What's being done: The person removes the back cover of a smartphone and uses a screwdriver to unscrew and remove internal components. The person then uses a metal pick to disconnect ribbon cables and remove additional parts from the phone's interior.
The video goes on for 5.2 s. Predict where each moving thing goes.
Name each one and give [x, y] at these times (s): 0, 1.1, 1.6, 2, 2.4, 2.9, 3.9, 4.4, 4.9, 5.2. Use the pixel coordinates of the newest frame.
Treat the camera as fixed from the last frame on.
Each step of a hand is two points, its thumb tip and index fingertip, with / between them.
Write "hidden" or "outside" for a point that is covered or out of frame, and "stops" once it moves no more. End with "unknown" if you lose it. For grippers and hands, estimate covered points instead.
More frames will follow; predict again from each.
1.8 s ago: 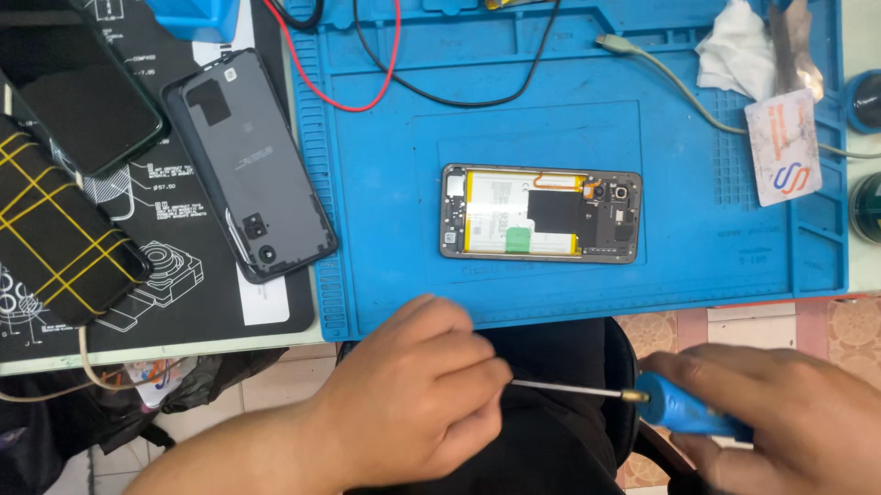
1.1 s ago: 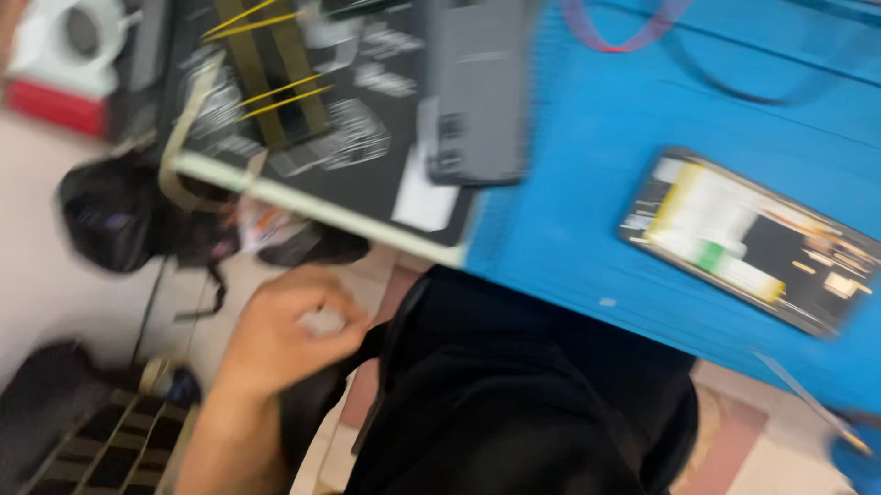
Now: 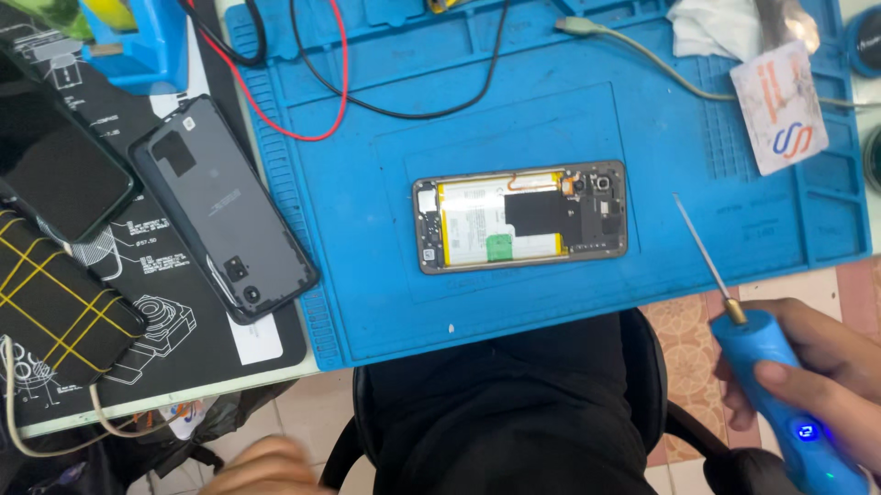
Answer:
blue electric glue remover tool: [785, 399] [697, 417] [695, 430] [692, 418] [694, 381] [712, 375] [830, 163] hidden hidden hidden
opened smartphone with exposed battery: [520, 217] [523, 236] [521, 237] stops
left hand: outside/[310, 483] [478, 306]/[408, 200] [479, 307]/[409, 204] [475, 307]/[407, 202] [477, 307]/[405, 202] [478, 306]/[399, 192] [473, 294]/[400, 192] [484, 289]/[415, 188] [480, 294]/[413, 192] [476, 292]/[400, 190]
right hand: [771, 368]/[740, 331] [677, 372]/[656, 359] [676, 394]/[657, 368] [665, 375]/[651, 360] [668, 327]/[652, 327] [682, 320]/[663, 323] [869, 177]/[876, 124] unknown

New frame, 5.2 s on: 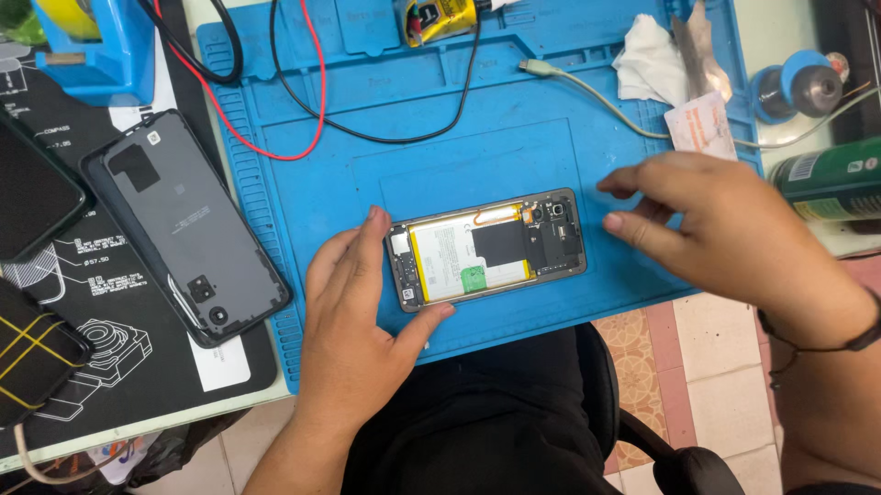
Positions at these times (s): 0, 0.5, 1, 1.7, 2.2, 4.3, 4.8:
right hand: [614, 226]/[611, 187] [595, 210]/[596, 196] [607, 202]/[605, 179] outside outside outside [635, 153]/[659, 137]

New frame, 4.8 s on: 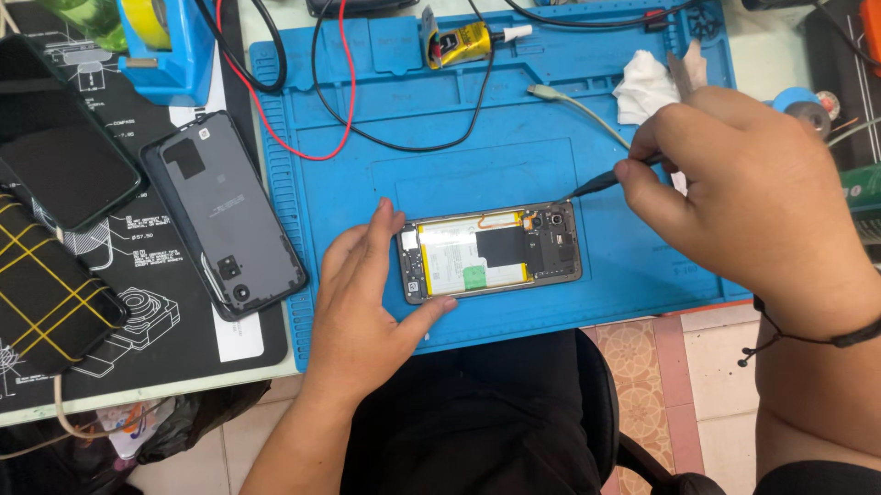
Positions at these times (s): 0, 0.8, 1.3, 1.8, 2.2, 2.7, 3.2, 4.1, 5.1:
dark metal precision screwdriver: [626, 170] [573, 197] [604, 178] [616, 187] [541, 241] [645, 209] [626, 188] [603, 187] [549, 203]
left hand: [449, 304]/[382, 199] [448, 304]/[382, 201] [449, 305]/[383, 202] [453, 305]/[410, 225] [446, 287]/[433, 259] [455, 306]/[406, 218] stops
right hand: [626, 167]/[647, 153] [593, 190]/[639, 177] [599, 195]/[590, 149] [626, 202]/[624, 171] [559, 230]/[558, 230] [643, 210]/[678, 188] [608, 193]/[640, 169] [590, 184]/[619, 167] [572, 205]/[623, 191]

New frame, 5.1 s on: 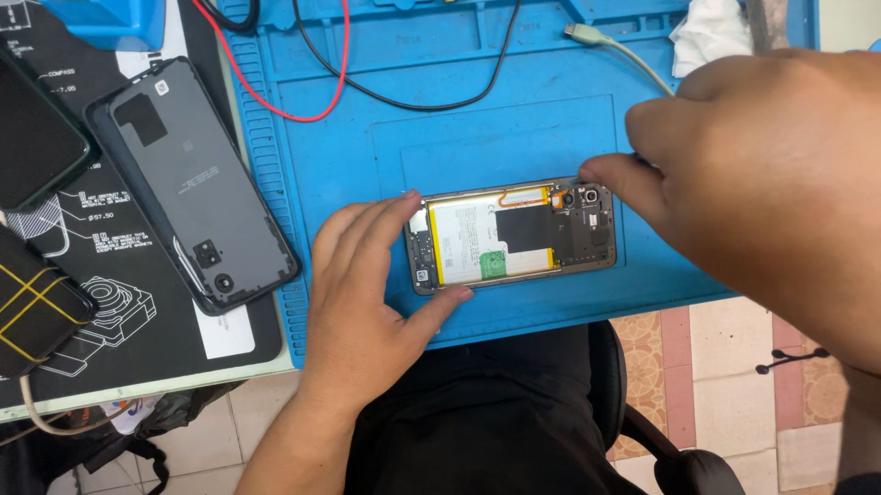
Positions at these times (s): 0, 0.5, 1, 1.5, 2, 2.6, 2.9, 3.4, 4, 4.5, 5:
dark metal precision screwdriver: [584, 177] [595, 173] [614, 160] [607, 171] [632, 216] [629, 166] [635, 167] [651, 170] [672, 161] [659, 205] [626, 213]
left hand: [463, 294]/[412, 196] [462, 292]/[408, 197] [462, 290]/[408, 195] [464, 288]/[416, 196] [467, 276]/[444, 230] [473, 282]/[435, 218] stops
right hand: [612, 180]/[677, 166] [611, 189]/[661, 159] [614, 181]/[614, 141] [634, 173]/[626, 128] [654, 214]/[662, 192] [649, 161]/[654, 160] [654, 163]/[657, 165] [674, 162]/[678, 166] [679, 164]/[686, 165] [671, 197]/[690, 191] [630, 228]/[676, 212]

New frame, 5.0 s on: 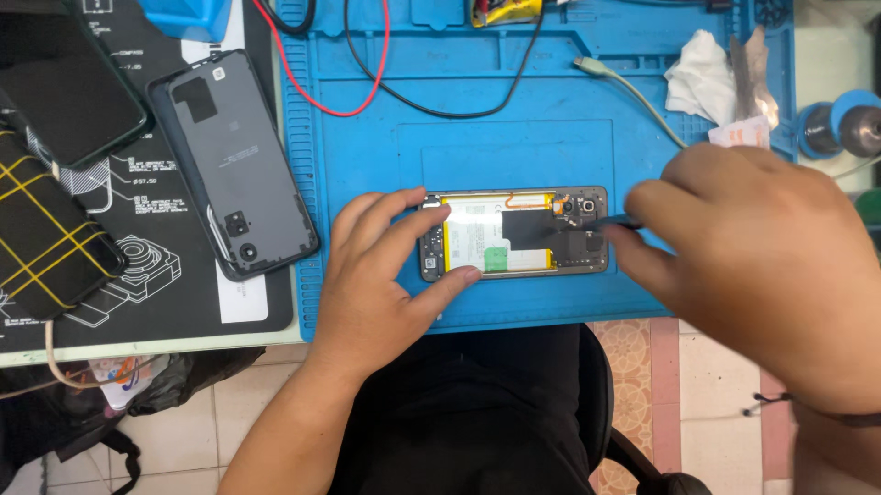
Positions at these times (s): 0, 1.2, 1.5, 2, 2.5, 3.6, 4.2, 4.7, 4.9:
dark metal precision screwdriver: [619, 223] [673, 222] [687, 220] [623, 234] [642, 227] [687, 212] [628, 216] stops
right hand: [622, 236]/[663, 224] [674, 228]/[681, 206] [689, 215]/[702, 199] [648, 258]/[675, 245] [671, 234]/[652, 185] [696, 215]/[708, 197] [633, 217]/[691, 206] [659, 227]/[676, 201] [650, 237]/[655, 179]

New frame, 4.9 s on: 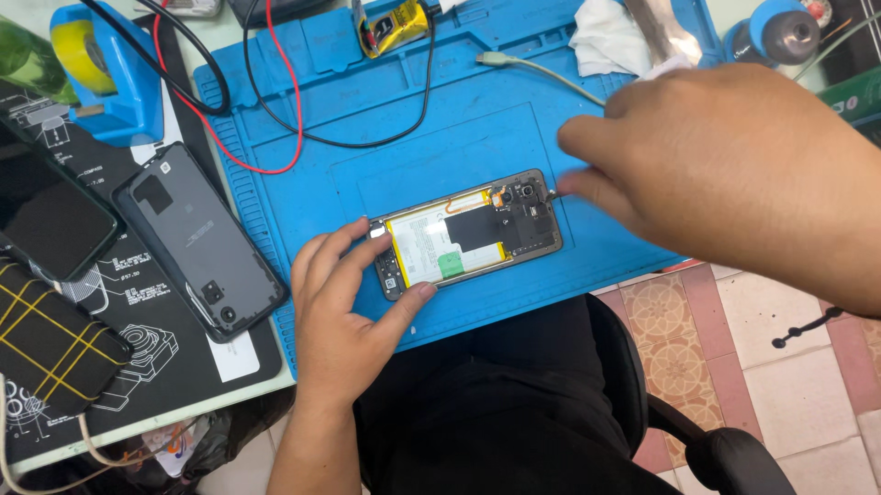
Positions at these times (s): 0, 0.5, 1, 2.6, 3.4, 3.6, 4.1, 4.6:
dark metal precision screwdriver: [563, 193] [583, 181] [623, 142] [573, 155] [628, 163] [616, 171] [647, 200] [584, 236]
right hand: [591, 205]/[582, 148] [590, 196]/[577, 148] [622, 147]/[628, 126] [588, 139]/[559, 105] [635, 144]/[654, 153] [635, 161]/[630, 165] [664, 198]/[666, 185] [610, 253]/[642, 236]

